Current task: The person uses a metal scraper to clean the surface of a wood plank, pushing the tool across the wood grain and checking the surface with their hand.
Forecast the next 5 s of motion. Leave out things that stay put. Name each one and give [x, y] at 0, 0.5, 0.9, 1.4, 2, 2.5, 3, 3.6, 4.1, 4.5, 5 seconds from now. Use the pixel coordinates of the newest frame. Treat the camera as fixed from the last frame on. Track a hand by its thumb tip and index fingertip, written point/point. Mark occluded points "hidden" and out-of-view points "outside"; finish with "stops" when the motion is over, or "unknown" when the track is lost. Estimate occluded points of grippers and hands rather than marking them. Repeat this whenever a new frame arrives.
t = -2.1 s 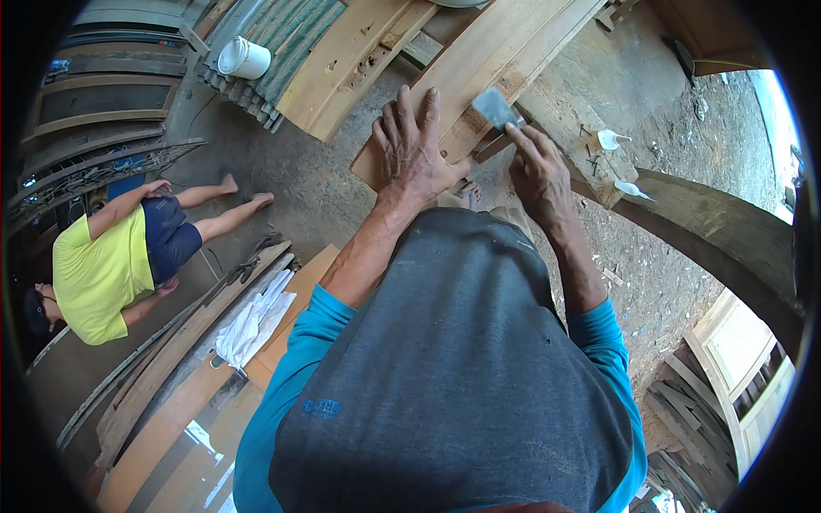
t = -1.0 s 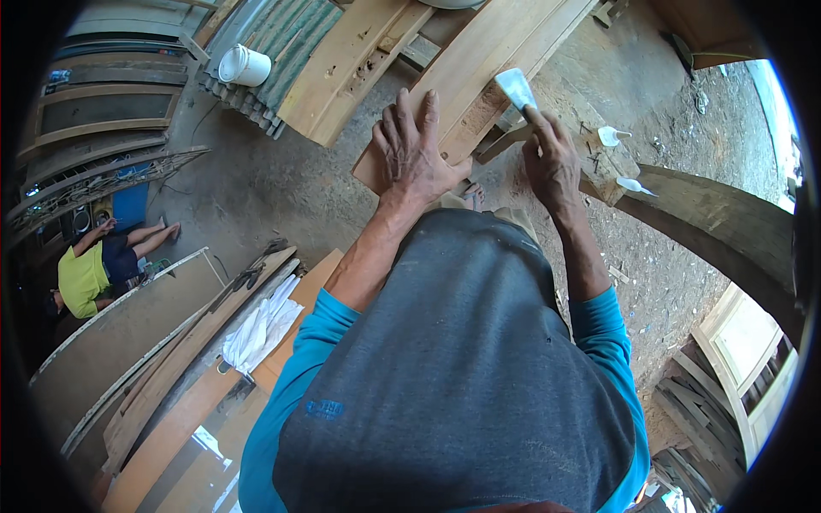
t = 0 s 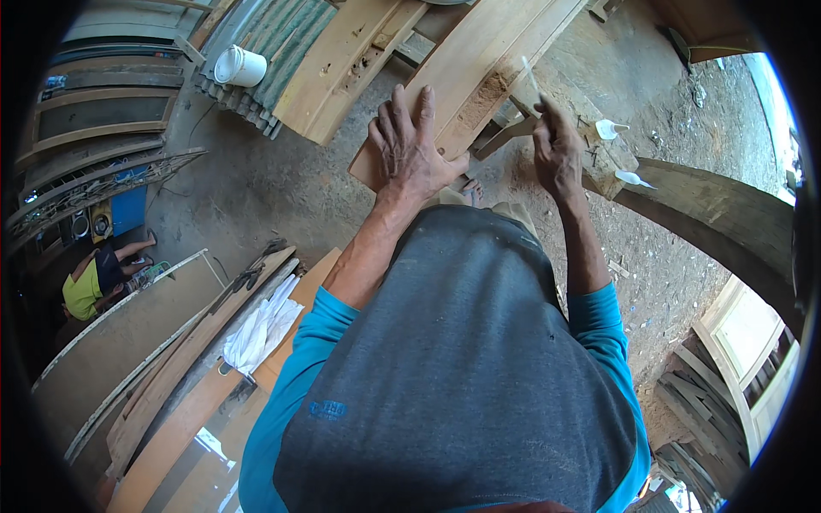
metal scraper with wooden handle: [538, 91] [525, 101] [525, 96] [525, 95] [532, 75] [513, 92] [514, 90] [509, 104] [512, 104] [505, 111] [499, 117]
right hand: [539, 127]/[539, 98] [534, 137]/[523, 103] [539, 131]/[527, 100] [538, 127]/[528, 98] [540, 106]/[539, 82] [533, 122]/[524, 95] [533, 122]/[524, 95] [524, 133]/[515, 107] [526, 133]/[518, 108] [519, 142]/[511, 114] [515, 151]/[503, 123]

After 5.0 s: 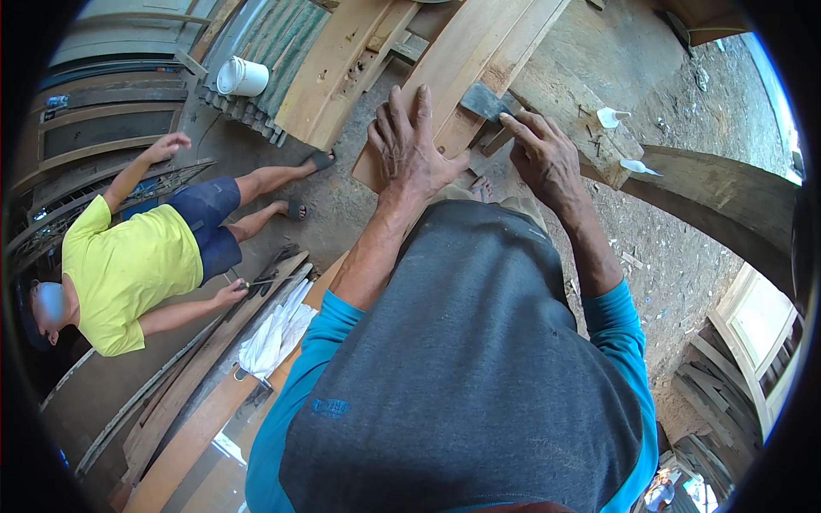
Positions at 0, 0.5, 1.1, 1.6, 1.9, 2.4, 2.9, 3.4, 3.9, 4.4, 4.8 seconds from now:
metal scraper with wooden handle: [499, 112] [517, 102] [506, 112] [538, 96] [516, 106] [499, 120] [499, 147] [497, 143] [502, 139] [547, 111] [488, 128]
right hand: [517, 145]/[503, 118] [529, 137]/[521, 106] [521, 149]/[513, 115] [543, 133]/[544, 100] [530, 143]/[522, 113] [515, 160]/[498, 134] [515, 178]/[506, 150] [516, 168]/[508, 141] [517, 165]/[508, 137] [551, 146]/[557, 107] [507, 158]/[496, 129]

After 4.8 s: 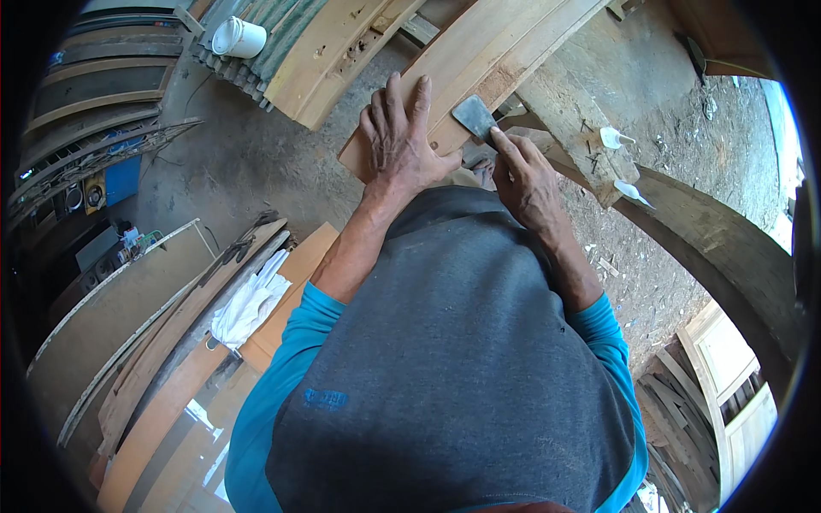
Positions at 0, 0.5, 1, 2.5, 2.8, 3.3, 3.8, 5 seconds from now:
metal scraper with wooden handle: [486, 130] [481, 135] [500, 119] [559, 93] stops
right hand: [501, 160]/[495, 130] [498, 165]/[489, 135] [512, 154]/[504, 124] outside outside outside [491, 98]/[494, 91] [478, 110]/[474, 104]

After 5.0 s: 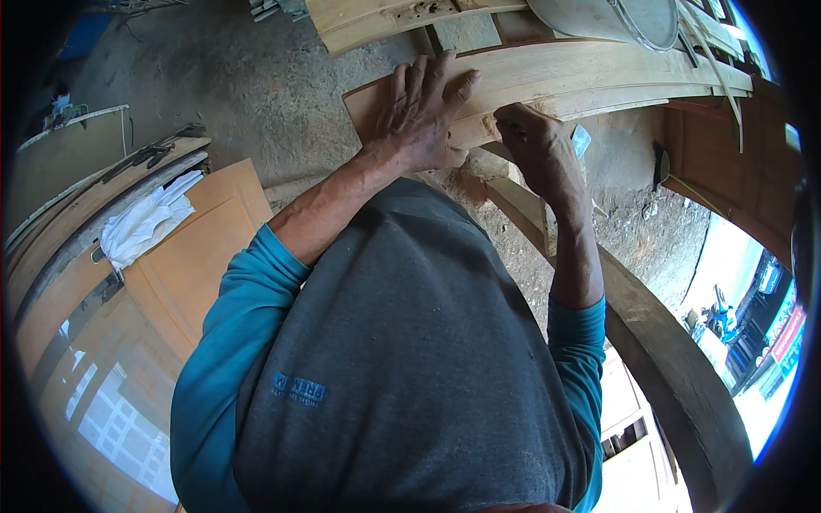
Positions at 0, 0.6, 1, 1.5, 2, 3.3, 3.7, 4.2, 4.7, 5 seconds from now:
metal scraper with wooden handle: [579, 146] [579, 146] [579, 146] [579, 146] [587, 162] [576, 174] [578, 174] [561, 163] [552, 157] [527, 145]
left hand: [451, 148]/[478, 74] [453, 149]/[478, 74] [454, 148]/[480, 74] [454, 146]/[478, 72] [448, 147]/[477, 71] [449, 143]/[477, 71] [439, 137]/[465, 69] [437, 140]/[469, 70] [449, 149]/[474, 71] [448, 148]/[478, 70]
right hand: [503, 127]/[501, 119] [519, 124]/[519, 116] [506, 129]/[503, 122] [545, 168]/[569, 148] [545, 168]/[567, 150] [547, 186]/[568, 175] [522, 185]/[543, 167] [507, 174]/[530, 157] [519, 180]/[538, 162] [495, 176]/[511, 146]

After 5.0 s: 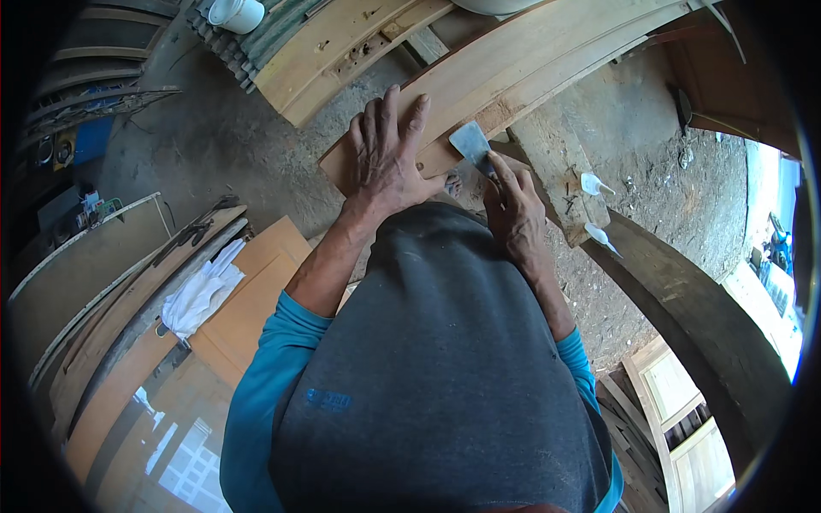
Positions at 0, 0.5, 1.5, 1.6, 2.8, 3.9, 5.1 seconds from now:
right hand: [485, 187]/[490, 153] [483, 185]/[482, 157] [487, 187]/[478, 158] [485, 189]/[475, 161] [495, 186]/[493, 158] [488, 183]/[479, 154] [489, 183]/[477, 159]

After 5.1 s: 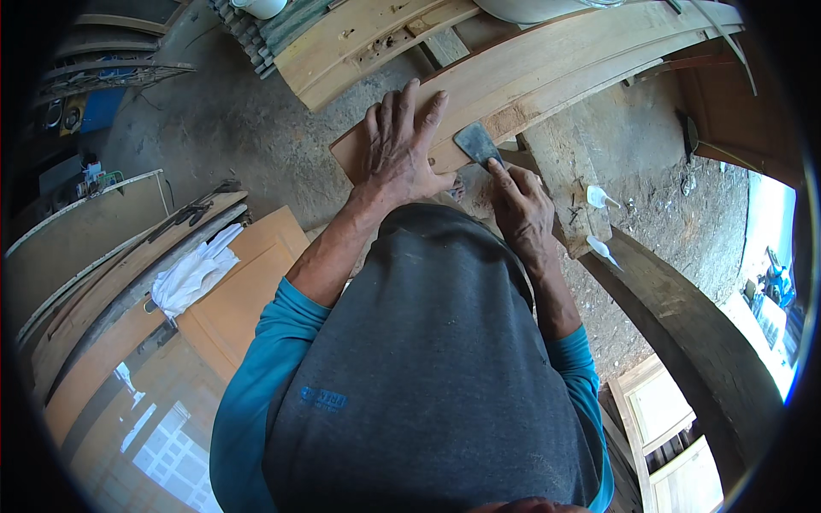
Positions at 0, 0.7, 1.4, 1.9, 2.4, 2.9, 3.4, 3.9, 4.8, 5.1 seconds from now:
metal scraper with wooden handle: [489, 156] [500, 148] [507, 148] [517, 141] [502, 146] [514, 140] [499, 150] [517, 138] [536, 131] [551, 130]
right hand: [498, 186]/[489, 161] [509, 180]/[504, 152] [510, 180]/[509, 153] [519, 177]/[516, 149] [508, 180]/[503, 152] [521, 171]/[518, 145] [507, 179]/[503, 154] [523, 170]/[520, 144] [532, 164]/[536, 138] [546, 158]/[552, 134]

